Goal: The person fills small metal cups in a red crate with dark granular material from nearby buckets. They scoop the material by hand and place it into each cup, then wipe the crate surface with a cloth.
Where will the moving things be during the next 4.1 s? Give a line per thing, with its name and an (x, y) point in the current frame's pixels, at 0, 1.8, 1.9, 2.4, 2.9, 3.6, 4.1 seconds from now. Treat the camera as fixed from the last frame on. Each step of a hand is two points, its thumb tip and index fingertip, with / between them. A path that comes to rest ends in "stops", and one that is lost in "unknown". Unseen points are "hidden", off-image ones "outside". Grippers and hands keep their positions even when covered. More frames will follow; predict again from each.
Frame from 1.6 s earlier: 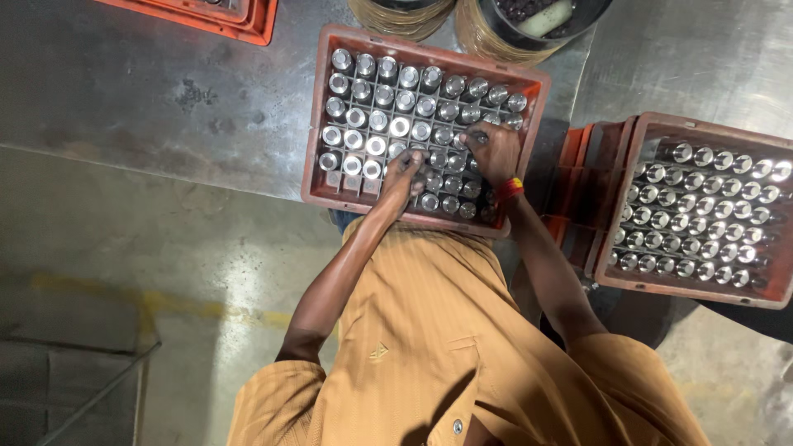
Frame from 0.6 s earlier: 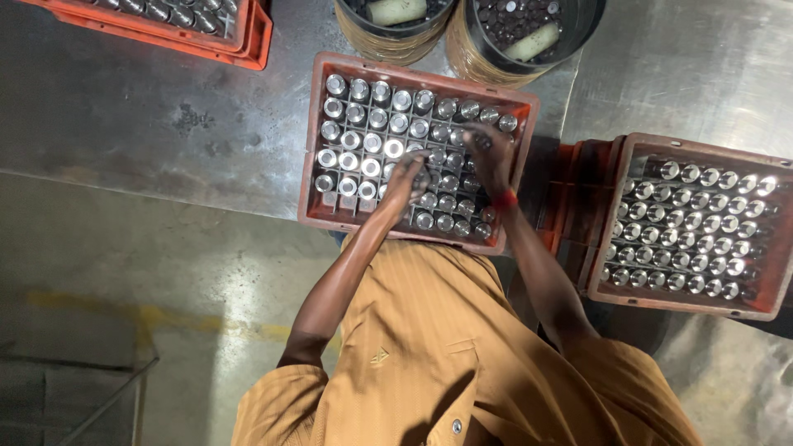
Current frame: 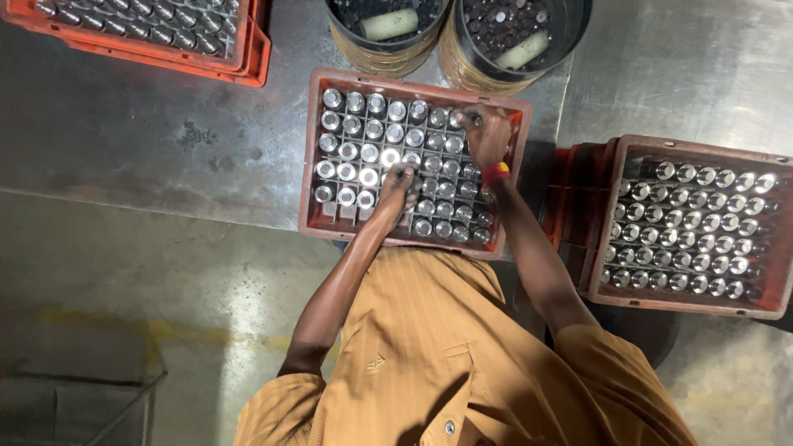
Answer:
handful of small dark discs: (410, 188) (386, 197) (384, 196) (384, 190) (390, 194) (427, 211) (412, 209)
left hand: (411, 170)/(417, 168) (389, 181)/(392, 181) (384, 182)/(387, 182) (384, 178)/(389, 175) (393, 174)/(401, 174) (424, 188)/(440, 190) (410, 186)/(420, 190)

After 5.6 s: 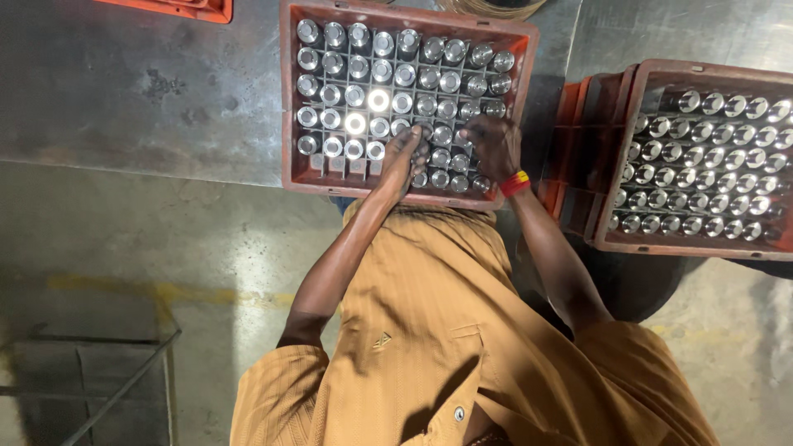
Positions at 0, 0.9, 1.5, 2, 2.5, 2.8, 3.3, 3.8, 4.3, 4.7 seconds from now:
handful of small dark discs: (416, 154) (420, 143) (417, 140) (421, 130) (417, 137) (418, 137) (434, 167) (430, 168) (448, 173) (432, 167)
left hand: (420, 130)/(428, 134) (423, 123)/(436, 114) (418, 120)/(431, 121) (430, 116)/(438, 106) (417, 114)/(428, 115) (420, 111)/(430, 113) (440, 143)/(458, 145) (437, 149)/(450, 142) (462, 164)/(463, 160) (439, 150)/(441, 152)
right hand: (464, 132)/(469, 129) (469, 105)/(474, 98) (480, 94)/(483, 90) (466, 91)/(468, 77) (483, 58)/(488, 52) (478, 47)/(484, 44) (475, 161)/(481, 152) (479, 181)/(486, 177) (468, 177)/(471, 168) (483, 158)/(486, 156)

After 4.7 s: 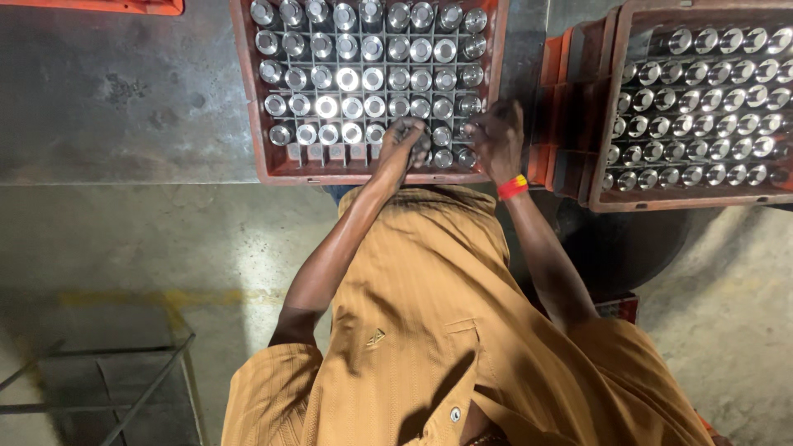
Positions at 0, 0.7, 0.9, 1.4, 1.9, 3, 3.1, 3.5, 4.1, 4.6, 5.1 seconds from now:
handful of small dark discs: (416, 145) (412, 142) (415, 142) (421, 135) (398, 130) hidden hidden hidden hidden hidden (371, 125)
left hand: (421, 126)/(424, 127) (411, 121)/(425, 117) (417, 121)/(424, 117) (431, 125)/(433, 111) (361, 97)/(419, 87) (346, 99)/(398, 85) (342, 98)/(394, 84) (311, 87)/(363, 68) (335, 87)/(377, 76) (396, 102)/(424, 102) (358, 99)/(391, 91)
right hand: (467, 129)/(470, 127) (476, 121)/(477, 119) (472, 105)/(474, 102) (441, 134)/(438, 123) (476, 67)/(482, 64) (480, 38)/(485, 34) (486, 26)/(493, 20) outside outside (389, 113)/(398, 114) (465, 56)/(471, 43)

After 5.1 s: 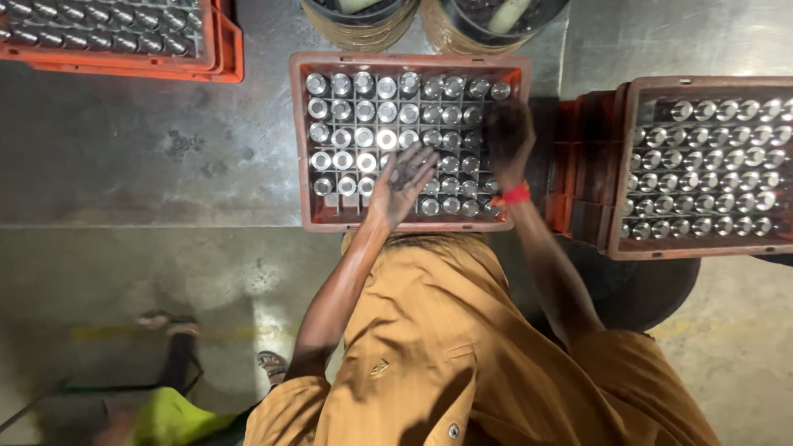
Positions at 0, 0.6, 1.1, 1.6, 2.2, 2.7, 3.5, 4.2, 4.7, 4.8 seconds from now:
pale cylindrical tapping block: (509, 14) (509, 14) (509, 14) (509, 14) outside (498, 183) (502, 199) (523, 197) (518, 182) (533, 158)
handful of small dark discs: (401, 176) (399, 175) (460, 151) hidden hidden hidden hidden hidden hidden hidden
left hand: (391, 154)/(420, 146) (387, 153)/(416, 142) (387, 167)/(380, 149) (307, 134)/(298, 150) (304, 133)/(289, 148) (305, 127)/(289, 135) (457, 186)/(460, 183) (342, 174)/(320, 161) stops
right hand: (491, 119)/(495, 108) (508, 76)/(520, 74) (470, 123)/(463, 124) outside outside (510, 175)/(498, 159) (494, 198)/(521, 166) (504, 200)/(519, 186) (503, 176)/(519, 159) (507, 163)/(523, 143)

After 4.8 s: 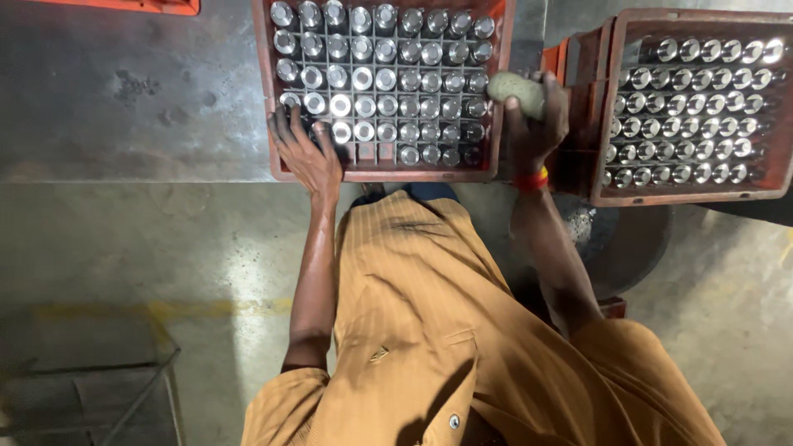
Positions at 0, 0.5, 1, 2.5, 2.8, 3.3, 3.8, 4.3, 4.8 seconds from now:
pale cylindrical tapping block: (517, 93) (513, 71) (512, 56) outside (456, 29) (492, 29) (482, 62) (473, 98) (466, 127)
right hand: (489, 108)/(507, 85) (497, 84)/(516, 60) (497, 57)/(514, 29) outside (449, 27)/outside (485, 31)/outside (467, 71)/(484, 45) (459, 106)/(469, 87) (460, 131)/(463, 117)

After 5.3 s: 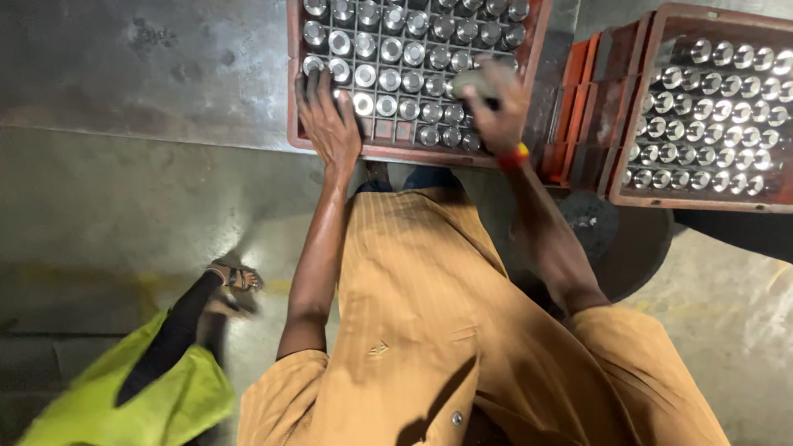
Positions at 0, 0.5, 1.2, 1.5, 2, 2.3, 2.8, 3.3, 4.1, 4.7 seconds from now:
pale cylindrical tapping block: (478, 85) (466, 147) (494, 134) (470, 115) (436, 99) (450, 72) (455, 78) (428, 52) outside outside
left hand: (346, 92)/(327, 71) (347, 91)/(329, 69) (350, 93)/(333, 71) (350, 93)/(332, 71) (319, 100)/(305, 77) (280, 95)/(251, 87) (282, 98)/(255, 90) (273, 99)/(252, 92) (290, 99)/(276, 86) (291, 101)/(277, 86)
right hand: (466, 96)/(479, 70) (466, 140)/(470, 128) (475, 142)/(490, 127) (453, 127)/(468, 109) (425, 104)/(429, 79) (434, 75)/(442, 49) (445, 82)/(456, 53) (425, 56)/(429, 27) outside outside

